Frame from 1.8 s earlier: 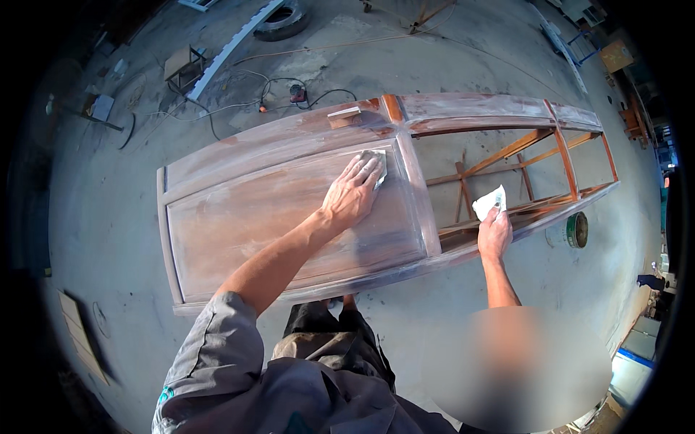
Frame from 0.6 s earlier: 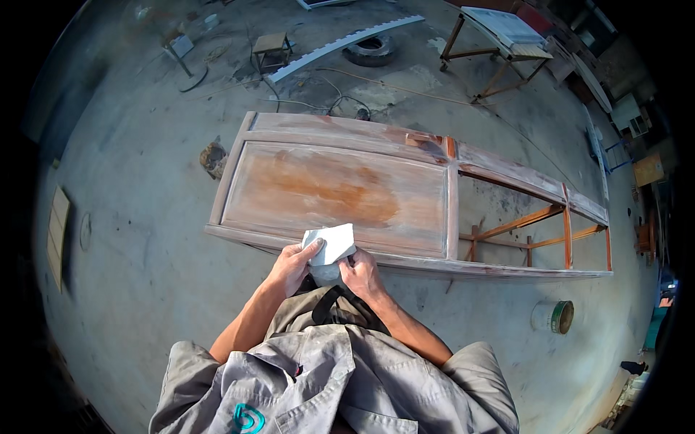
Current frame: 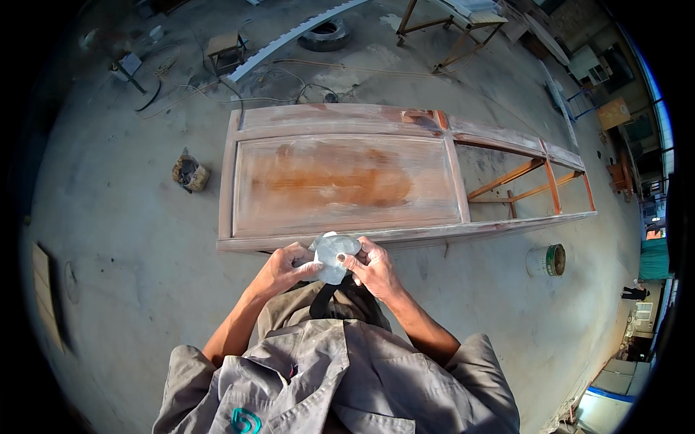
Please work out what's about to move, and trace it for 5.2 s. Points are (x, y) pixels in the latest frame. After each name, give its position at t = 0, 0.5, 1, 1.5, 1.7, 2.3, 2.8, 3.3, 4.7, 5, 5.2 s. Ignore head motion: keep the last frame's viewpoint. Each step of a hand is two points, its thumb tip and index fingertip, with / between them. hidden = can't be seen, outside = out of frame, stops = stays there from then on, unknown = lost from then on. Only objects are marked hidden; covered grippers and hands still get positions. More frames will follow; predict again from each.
grey sandpaper disc with pale backing: (336, 256) (288, 239) (208, 226) (208, 230) (208, 227) (204, 233) (208, 230) (209, 228) (213, 226) stops
white folded sandpaper piece: (327, 235) (351, 235) (425, 212) (399, 216) (383, 216) (435, 215) (354, 220) (336, 215) (422, 200) (391, 196) (353, 193)
left hand: (321, 265)/(310, 265) (278, 236)/(274, 236) (204, 225)/(202, 228) (203, 228)/(201, 231) (203, 225)/(200, 228) (202, 230)/(198, 232) (203, 229)/(202, 230) (204, 227)/(204, 227) (213, 218)/(214, 231) stops
right hand: (338, 258)/(342, 255) (356, 236)/(346, 227) (437, 227)/(422, 210) (417, 237)/(398, 217) (392, 238)/(376, 217) (435, 232)/(420, 216) (368, 242)/(353, 223) (357, 244)/(347, 216) (397, 220)/(403, 196) (383, 218)/(386, 192) (348, 218)/(355, 190)

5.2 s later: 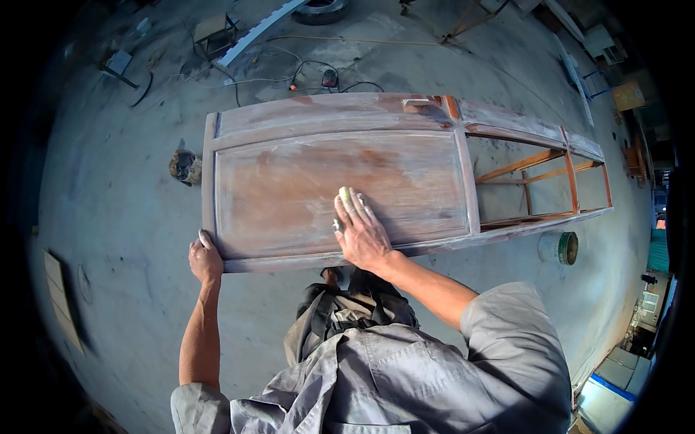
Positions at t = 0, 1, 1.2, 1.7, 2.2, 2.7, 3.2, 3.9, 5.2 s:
white folded sandpaper piece: (346, 201) (332, 143) (422, 144) (423, 149) (359, 150) (322, 148) (366, 139) (363, 146) (427, 161)
right hand: (342, 229)/(348, 197) (347, 157)/(340, 135) (419, 162)/(414, 139) (403, 173)/(405, 147) (353, 182)/(353, 152) (329, 173)/(326, 147) (349, 164)/(350, 138) (364, 171)/(364, 146) (414, 187)/(416, 164)

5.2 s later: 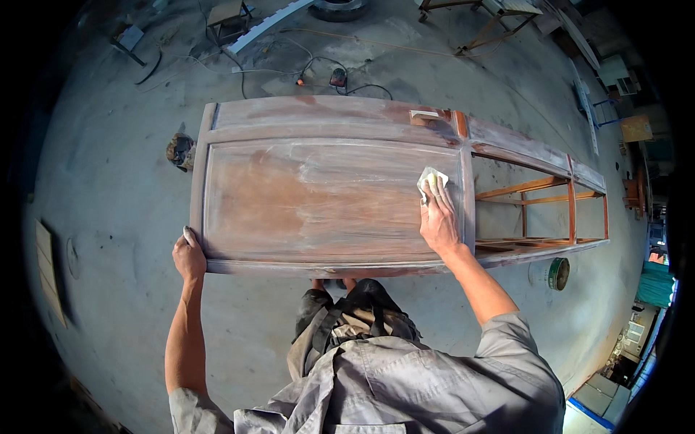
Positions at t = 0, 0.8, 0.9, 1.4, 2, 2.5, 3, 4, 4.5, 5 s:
grey sandpaper disc with pale backing: (189, 235) (187, 239) (189, 233) (188, 229) (187, 234) (189, 233) (191, 227) (195, 231) (202, 226) (206, 223)
white folded sandpaper piece: (432, 181) (417, 188) (399, 193) (342, 192) (439, 205) (416, 219) (364, 219) (346, 236) (311, 239) (262, 224)
left hand: (186, 226)/(194, 240) (186, 226)/(193, 235) (185, 225)/(192, 234) (187, 221)/(193, 234) (185, 226)/(191, 235) (186, 224)/(191, 233) (188, 219)/(193, 229) (189, 225)/(198, 234) (194, 223)/(204, 231) (199, 218)/(207, 227)
right hand: (414, 206)/(420, 182) (388, 217)/(388, 191) (388, 220)/(394, 191) (342, 223)/(341, 196) (434, 231)/(433, 205) (413, 247)/(409, 222) (363, 251)/(360, 224) (363, 263)/(344, 241) (320, 268)/(305, 244) (268, 254)/(256, 228)

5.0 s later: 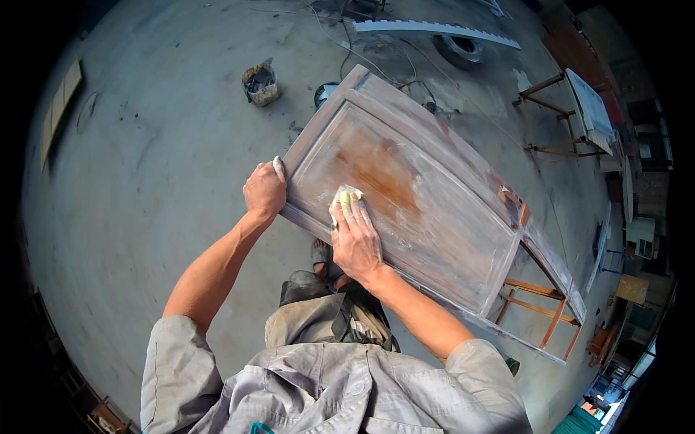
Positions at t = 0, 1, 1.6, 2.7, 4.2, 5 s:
grey sandpaper disc with pale backing: (278, 167) (273, 172) (270, 176) (268, 177) (262, 169) (458, 282)
white folded sandpaper piece: (345, 201) (389, 161) (412, 164) (406, 137) (400, 167) (496, 275)
left hand: (277, 159)/(274, 172) (272, 163)/(270, 176) (268, 166)/(267, 182) (268, 167)/(267, 181) (266, 164)/(265, 166) (456, 285)/(455, 280)
right hand: (335, 230)/(338, 201) (379, 184)/(386, 162) (398, 181)/(407, 162) (393, 157)/(402, 134) (379, 185)/(395, 165) (492, 278)/(476, 268)

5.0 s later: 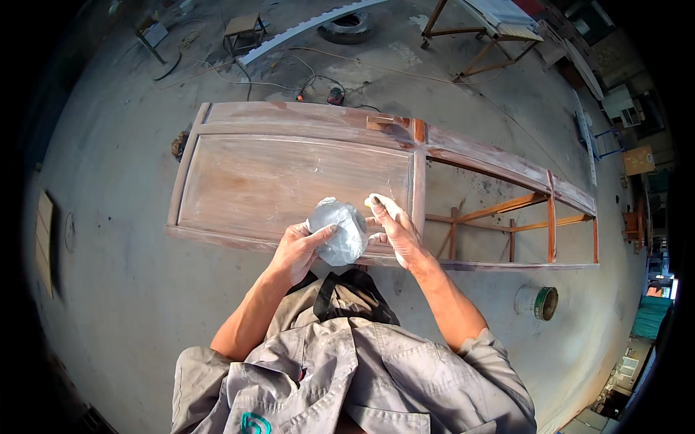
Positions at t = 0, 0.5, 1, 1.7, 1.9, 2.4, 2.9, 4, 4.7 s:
grey sandpaper disc with pale backing: (338, 231) (312, 223) (284, 214) (296, 212) (264, 206) (311, 211) (221, 192) (216, 181) (201, 212)
white folded sandpaper piece: (382, 205) (421, 155) (440, 134) (445, 136) (441, 134) (444, 135) (438, 132) (443, 134) (445, 132)
left hand: (332, 235)/(337, 231) (307, 234)/(311, 224) (293, 227)/(281, 207) (309, 227)/(296, 207) (276, 217)/(257, 201) (321, 227)/(308, 205) (234, 196)/(218, 184) (227, 187)/(214, 174) (216, 215)/(200, 205)
right hand: (366, 210)/(362, 210) (434, 159)/(425, 166) (428, 136)/(431, 134) (434, 138)/(437, 139) (430, 135)/(433, 137) (434, 138)/(436, 141) (429, 135)/(434, 133) (435, 138)/(440, 135) (436, 137)/(441, 136)

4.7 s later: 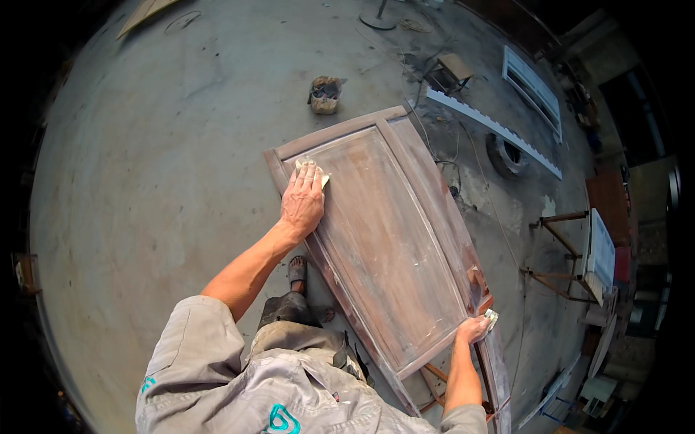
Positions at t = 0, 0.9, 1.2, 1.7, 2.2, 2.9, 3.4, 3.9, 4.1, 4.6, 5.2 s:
grey sandpaper disc with pale backing: (313, 174) (325, 203) (342, 214) (329, 161) (362, 209) (366, 186) (362, 164) (378, 185) (377, 172) (384, 177) (381, 150)
left hand: (320, 192)/(319, 169) (328, 223)/(327, 199) (343, 237)/(345, 211) (332, 177)/(331, 155) (361, 228)/(367, 205) (363, 204)/(368, 182) (364, 178)/(365, 158) (375, 199)/(381, 181) (377, 186)/(378, 165) (381, 189)/(388, 170) (380, 159)/(383, 147)

